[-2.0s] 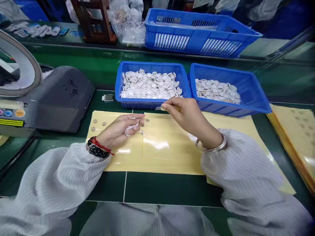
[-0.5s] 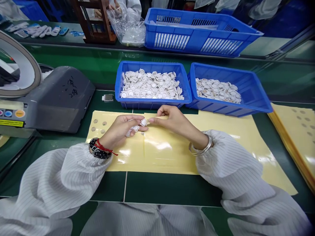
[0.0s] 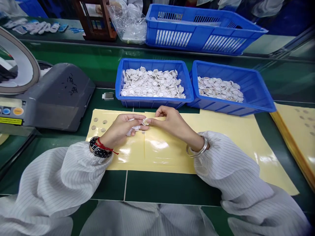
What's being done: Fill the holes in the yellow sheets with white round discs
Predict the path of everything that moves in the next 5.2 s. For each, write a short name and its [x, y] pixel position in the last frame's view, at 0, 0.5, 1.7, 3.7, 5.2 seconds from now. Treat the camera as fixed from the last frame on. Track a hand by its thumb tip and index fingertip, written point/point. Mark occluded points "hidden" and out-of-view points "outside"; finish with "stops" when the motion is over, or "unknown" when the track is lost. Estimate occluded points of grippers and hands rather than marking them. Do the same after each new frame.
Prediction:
small blade tool with cream handle: [158, 119] [158, 119] [244, 75] hidden [183, 120]
handful of white discs: [133, 128] [133, 130] [134, 125] hidden [152, 122]
glossy yellow backing sheet: [176, 144] [176, 144] [176, 144] [260, 160] [249, 148]
white round disc: [146, 122] [145, 122] [235, 63] hidden hidden
left hand: [144, 121]/[148, 119] [145, 122]/[148, 119] [147, 120]/[149, 120] [227, 110]/[220, 110] [164, 114]/[166, 119]
right hand: [147, 121]/[157, 119] [147, 121]/[157, 119] [216, 80]/[224, 70] [227, 148]/[226, 137] [174, 121]/[183, 121]

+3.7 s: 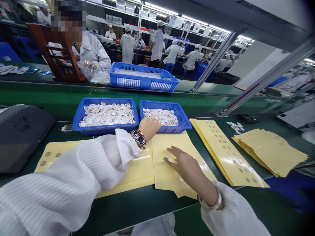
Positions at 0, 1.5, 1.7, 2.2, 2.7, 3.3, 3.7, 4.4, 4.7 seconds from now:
small blade tool with cream handle: hidden [136, 140] [136, 140] [137, 139] [127, 141] stops
glossy yellow backing sheet: [180, 161] [169, 153] stops
left hand: [159, 129]/[157, 130] [116, 138]/[120, 142] [121, 155]/[129, 155] [123, 160]/[131, 159] [115, 138]/[117, 148] [116, 140]/[118, 150] stops
right hand: [167, 157]/[167, 149] [129, 142]/[136, 141] [128, 143]/[136, 141] [128, 141]/[136, 139] [118, 141]/[127, 143] stops

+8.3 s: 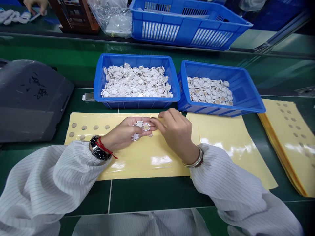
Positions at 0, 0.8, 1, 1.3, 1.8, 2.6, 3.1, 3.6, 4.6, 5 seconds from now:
small blade tool with cream handle: [157, 119] [160, 120] [157, 119] [160, 117] [192, 113] [183, 128] [171, 129] [169, 129] [168, 128] [168, 132]
handful of white discs: [137, 131] [135, 133] [134, 135] [134, 131] [133, 135] [134, 137] [135, 135] [135, 134] [136, 134] [138, 131]
white round disc: [139, 123] [139, 119] [142, 118] [142, 118] [145, 119] [151, 123] [152, 127] [153, 128] [153, 129] [156, 132]
left hand: [150, 132]/[157, 122] [149, 122]/[153, 119] [149, 120]/[153, 118] [143, 116]/[149, 115] [147, 115]/[151, 118] [152, 123]/[155, 125] [155, 129]/[156, 125] [156, 131]/[157, 127] [155, 131]/[157, 129] [158, 134]/[156, 128]
right hand: [152, 119]/[158, 123] [165, 120]/[155, 111] [162, 116]/[158, 112] [169, 120]/[158, 113] [191, 101]/[182, 95] [173, 132]/[179, 129] [159, 126]/[168, 128] [156, 126]/[166, 128] [157, 126]/[167, 129] [154, 130]/[157, 130]

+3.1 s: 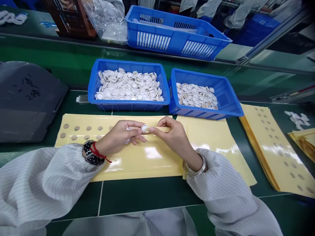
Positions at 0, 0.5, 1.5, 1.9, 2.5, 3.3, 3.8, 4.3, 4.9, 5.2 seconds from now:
small blade tool with cream handle: [161, 130] [159, 130] [159, 129] [158, 133] [183, 129] [189, 129] [156, 128] [153, 129] stops
white round disc: hidden hidden hidden hidden [133, 130] [136, 127] [139, 128] stops
left hand: [147, 131]/[148, 127] [147, 132]/[149, 129] [147, 132]/[148, 130] [149, 134]/[148, 129] [138, 128]/[146, 121] [140, 124]/[145, 117] [137, 119]/[146, 119] [138, 121]/[147, 119] [138, 121]/[147, 119] [141, 127]/[147, 119]
right hand: [150, 127]/[159, 129] [148, 127]/[157, 130] [148, 128]/[158, 130] [145, 131]/[148, 131] [175, 128]/[178, 130] [176, 135]/[185, 130] [146, 126]/[152, 128] [143, 126]/[149, 128] stops

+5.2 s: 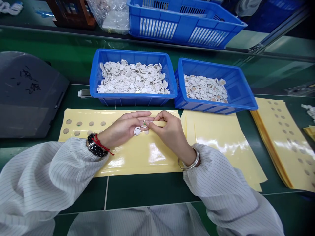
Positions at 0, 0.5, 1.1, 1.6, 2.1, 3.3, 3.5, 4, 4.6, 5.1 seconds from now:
small blade tool with cream handle: [158, 123] [155, 129] [176, 122] [178, 120] [172, 125] [164, 125] [164, 126] [162, 129] [161, 131] [161, 129]
white round disc: [137, 131] [137, 133] [138, 140] [140, 139] [149, 123] [149, 127] stops
left hand: [146, 122]/[152, 114] [145, 130]/[146, 106] [144, 135]/[155, 113] [143, 142]/[141, 142] [149, 124]/[151, 121] [150, 128]/[153, 123] stops
right hand: [148, 122]/[155, 124] [148, 127]/[145, 126] [177, 121]/[176, 124] [168, 121]/[176, 122] [158, 125]/[170, 125] [151, 124]/[164, 126] [151, 124]/[163, 127] [150, 131]/[163, 131] [153, 128]/[148, 126] [151, 127]/[151, 130]

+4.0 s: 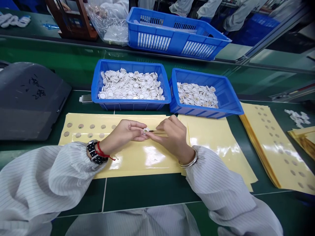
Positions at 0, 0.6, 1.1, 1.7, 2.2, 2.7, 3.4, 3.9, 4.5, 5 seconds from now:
small blade tool with cream handle: [157, 132] [157, 134] [157, 132] [161, 125] [158, 126] [158, 126] [157, 129] [162, 126] [180, 118] [212, 112]
white round disc: [146, 130] [144, 129] [146, 129] [147, 130] [146, 129] [146, 130] [146, 129] [148, 129] [166, 120] [195, 106]
left hand: [148, 131]/[148, 127] [148, 130]/[148, 126] [146, 130]/[149, 127] [149, 131]/[149, 127] [149, 130]/[150, 127] [149, 131]/[150, 127] [150, 131]/[150, 127] [149, 127]/[145, 119] [153, 107]/[157, 112] [152, 119]/[149, 121]
right hand: [147, 134]/[159, 134] [149, 132]/[145, 129] [147, 130]/[148, 133] [151, 129]/[152, 130] [147, 130]/[150, 132] [147, 129]/[150, 132] [143, 130]/[149, 128] [149, 123]/[147, 125] [166, 112]/[163, 117] [197, 102]/[194, 98]

